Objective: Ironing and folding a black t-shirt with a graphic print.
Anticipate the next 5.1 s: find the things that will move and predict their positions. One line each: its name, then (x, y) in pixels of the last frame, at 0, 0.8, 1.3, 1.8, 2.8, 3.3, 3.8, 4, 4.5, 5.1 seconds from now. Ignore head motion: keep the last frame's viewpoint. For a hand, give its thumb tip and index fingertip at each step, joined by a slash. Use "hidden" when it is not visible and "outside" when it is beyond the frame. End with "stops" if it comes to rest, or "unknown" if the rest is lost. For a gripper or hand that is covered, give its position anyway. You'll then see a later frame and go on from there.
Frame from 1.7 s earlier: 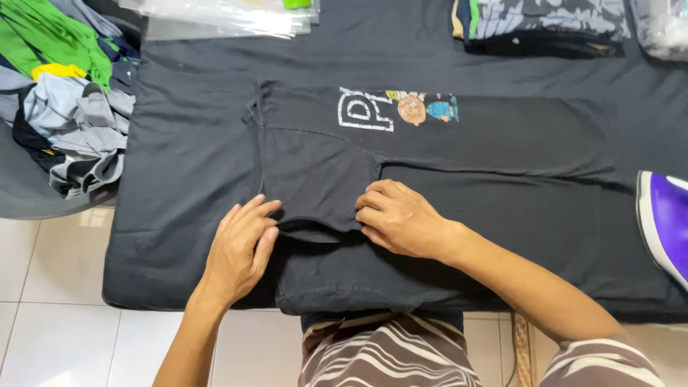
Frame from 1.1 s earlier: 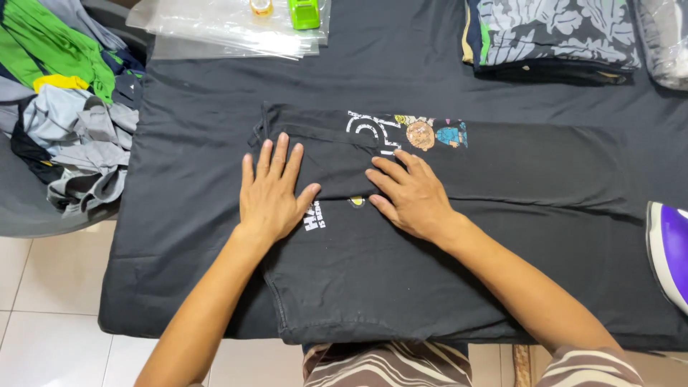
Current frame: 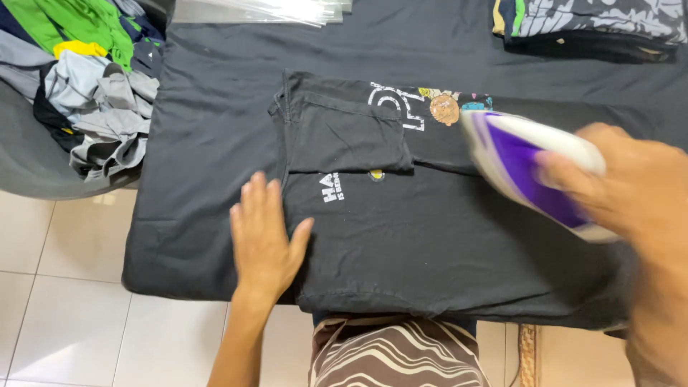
black graphic t-shirt: (457, 193) (457, 193) (457, 193) (452, 203) (471, 166) (463, 163) (459, 165) (460, 165) (460, 178) (431, 170)
purple and white iron: (543, 172) (618, 171) outside outside stops
left hand: (306, 224)/(269, 184) (295, 215)/(266, 180) unknown
right hand: (545, 156)/(572, 152) (625, 135)/(655, 156) outside (673, 315)/outside unknown

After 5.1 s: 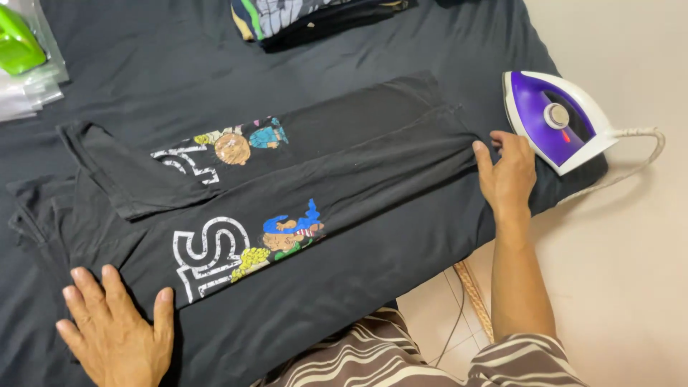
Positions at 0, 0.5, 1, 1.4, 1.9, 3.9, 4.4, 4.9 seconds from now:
black graphic t-shirt: (269, 188) (265, 186) (261, 188) (270, 189) (249, 193) (273, 163) stops
purple and white iron: (554, 118) (554, 118) (554, 118) (554, 118) (554, 118) (494, 85) (411, 139) (433, 134)
left hand: (169, 294)/(104, 270) (167, 292)/(103, 272) (166, 296)/(99, 274) (269, 234)/(226, 189) (445, 116)/(435, 104) (168, 265)/(97, 239) (249, 237)/(217, 198) (271, 207)/(237, 165)
right hand: (475, 147)/(493, 142) (491, 151)/(488, 145) (462, 152)/(472, 136) (470, 135)/(479, 128) (482, 150)/(498, 126) (457, 80)/(465, 97) (384, 129)/(430, 123) (415, 130)/(461, 124)

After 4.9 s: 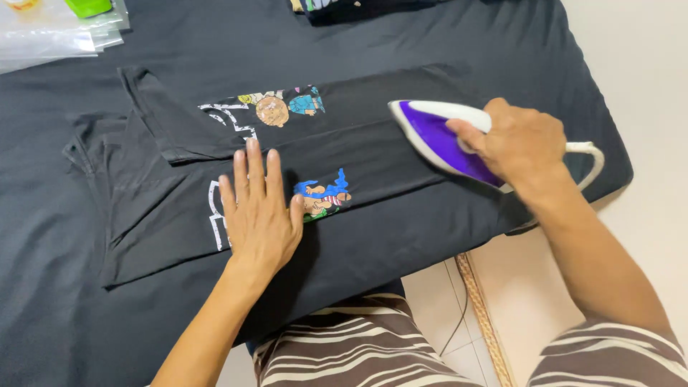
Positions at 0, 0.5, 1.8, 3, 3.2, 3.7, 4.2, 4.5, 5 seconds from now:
purple and white iron: (460, 140) (454, 160) (304, 154) (181, 142) (182, 103) (182, 102) (136, 164) (138, 154) (128, 180)
left hand: (300, 197)/(271, 154) (320, 187)/(297, 144) (210, 235)/(158, 200) (153, 195)/(90, 164) (154, 199)/(91, 170) (150, 199)/(86, 169) (3, 190)/outside (61, 189)/(56, 196) (83, 190)/(78, 196)
right hand: (447, 132)/(493, 129) (442, 176)/(482, 154) (298, 157)/(340, 126) (160, 127)/(216, 101) (145, 93)/(199, 68) (152, 77)/(206, 50) (136, 164)/(170, 118) (140, 152)/(169, 109) (130, 172)/(153, 130)

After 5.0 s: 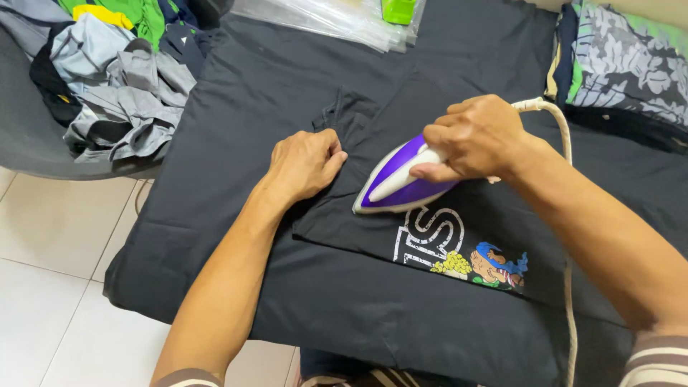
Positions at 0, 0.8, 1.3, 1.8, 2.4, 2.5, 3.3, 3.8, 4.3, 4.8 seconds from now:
purple and white iron: (411, 175) (378, 159) (371, 156) (385, 189) (352, 202) (351, 195) (394, 176) (369, 180) (346, 204) (387, 88)
left hand: (343, 152)/(332, 153) (302, 108)/(292, 113) (297, 105)/(289, 111) (297, 106)/(289, 112) (294, 101)/(287, 110) (293, 100)/(287, 108) (325, 182)/(313, 182) (324, 182)/(312, 183) (287, 122)/(276, 131) (245, 85)/(237, 102)
right hand: (412, 169)/(450, 149) (373, 159)/(418, 139) (363, 153)/(409, 131) (388, 213)/(407, 176) (344, 219)/(374, 181) (348, 207)/(378, 171) (399, 201)/(425, 168) (369, 200)/(400, 166) (334, 207)/(378, 177) (385, 62)/(429, 67)

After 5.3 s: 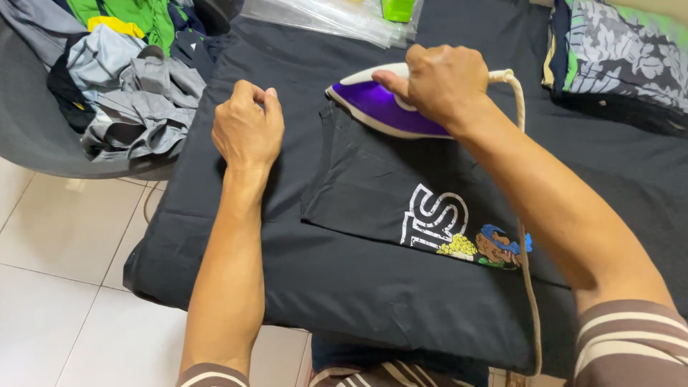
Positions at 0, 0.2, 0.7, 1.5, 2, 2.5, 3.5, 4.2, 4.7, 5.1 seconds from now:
black graphic t-shirt: (495, 196) (495, 196) (495, 196) (495, 196) (495, 196) (495, 196) (488, 214) (528, 233) (506, 220) (506, 220)
purple and white iron: (396, 102) (383, 130) (397, 154) outside (632, 254) (576, 228) outside outside (591, 266) (471, 209)
left hand: (271, 91)/(261, 102) (273, 92)/(262, 103) (276, 93)/(265, 102) (382, 169)/(370, 118) (407, 208)/(400, 152) (413, 199)/(400, 156) (422, 96)/(419, 83) (461, 271)/(484, 213) (415, 228)/(412, 166) (362, 211)/(338, 203)
right hand: (375, 85)/(421, 78) (376, 121)/(419, 101) (391, 149)/(431, 120) (678, 227)/outside (596, 246)/(649, 260) (551, 214)/(594, 217) outside outside unknown

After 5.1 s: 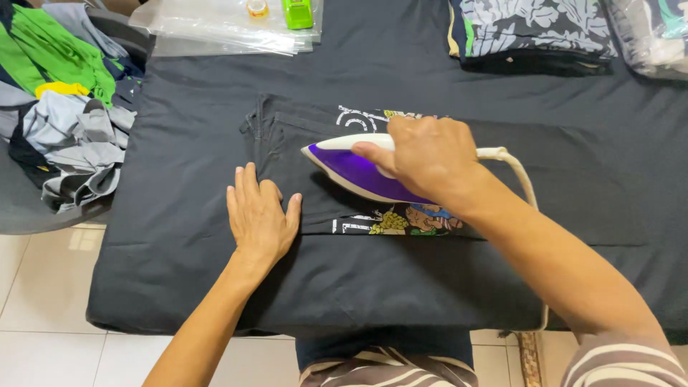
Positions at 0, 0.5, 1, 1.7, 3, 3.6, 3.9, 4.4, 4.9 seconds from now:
black graphic t-shirt: (430, 181) (430, 181) (430, 181) (430, 181) (430, 181) (430, 181) (430, 181) (419, 174) (355, 170)
purple and white iron: (374, 168) (373, 151) (325, 139) (349, 173) outside outside stops
left hand: (299, 198)/(275, 196) (289, 199)/(273, 198) (268, 183)/(245, 174) (294, 209)/(278, 218) (219, 189)/(205, 197) (433, 132)/(421, 102) (438, 135)/(423, 109) (455, 135)/(444, 116) (372, 145)/(377, 134)
right hand: (359, 150)/(407, 146) (345, 147)/(388, 133) (291, 119)/(336, 112) (330, 164)/(374, 147) outside outside (601, 199)/(620, 203) (561, 149)/(571, 141) (469, 189)/(447, 162)

